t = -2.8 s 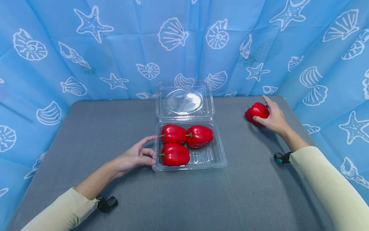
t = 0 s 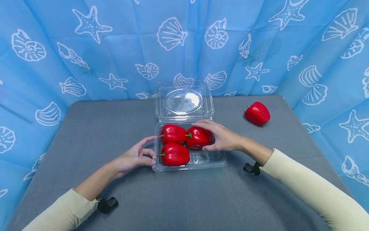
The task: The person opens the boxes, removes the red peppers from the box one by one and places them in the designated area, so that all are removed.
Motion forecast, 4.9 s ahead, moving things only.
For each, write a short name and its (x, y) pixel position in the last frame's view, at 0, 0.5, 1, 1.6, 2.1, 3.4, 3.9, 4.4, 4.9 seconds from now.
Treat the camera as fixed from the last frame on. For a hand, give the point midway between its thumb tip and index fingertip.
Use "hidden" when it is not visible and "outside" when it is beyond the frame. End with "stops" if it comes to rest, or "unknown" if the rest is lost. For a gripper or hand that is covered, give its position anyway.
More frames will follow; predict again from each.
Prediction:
red bell pepper: (199, 137) (200, 137) (201, 138) (209, 132) (215, 130) (233, 123) (240, 120) stops
right hand: (201, 137) (201, 137) (204, 136) (211, 130) (217, 128) (237, 121) (245, 117) stops

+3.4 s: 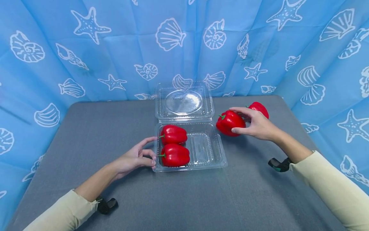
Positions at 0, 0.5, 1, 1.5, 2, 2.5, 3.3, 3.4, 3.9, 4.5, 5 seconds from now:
red bell pepper: (231, 123) (238, 120) stops
right hand: (235, 121) (243, 117) (245, 119) (245, 119) (245, 119) (247, 112) (217, 118) (212, 124) (199, 143) (184, 154) (182, 153)

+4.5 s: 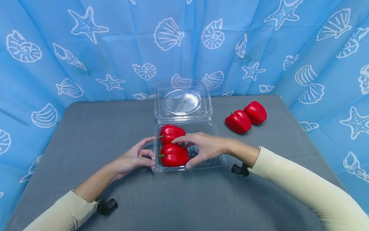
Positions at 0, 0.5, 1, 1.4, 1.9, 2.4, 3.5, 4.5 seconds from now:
red bell pepper: (175, 155) (175, 155) (174, 156) (175, 155) (175, 155) (176, 155) (185, 153) (220, 141)
right hand: (183, 154) (181, 153) (179, 154) (179, 154) (179, 155) (180, 155) (189, 151) (226, 142)

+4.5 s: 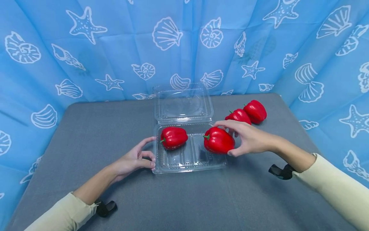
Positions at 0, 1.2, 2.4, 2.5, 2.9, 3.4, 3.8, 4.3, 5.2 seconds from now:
red bell pepper: (219, 141) (267, 130) (274, 131) stops
right hand: (226, 141) (274, 129) (281, 130) (281, 130) (282, 129) (276, 122) (259, 115) (236, 113) (193, 126)

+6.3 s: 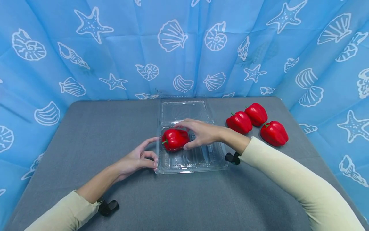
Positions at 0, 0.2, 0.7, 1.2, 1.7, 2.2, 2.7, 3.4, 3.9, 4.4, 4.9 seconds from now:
red bell pepper: (175, 139) (175, 139) (175, 143) (175, 143) (178, 145) (183, 145) (196, 133) (225, 128) (242, 130) (261, 139) (262, 143)
right hand: (183, 138) (182, 137) (180, 141) (179, 142) (181, 143) (187, 144) (200, 133) (230, 127) (249, 130) (266, 138) (269, 142)

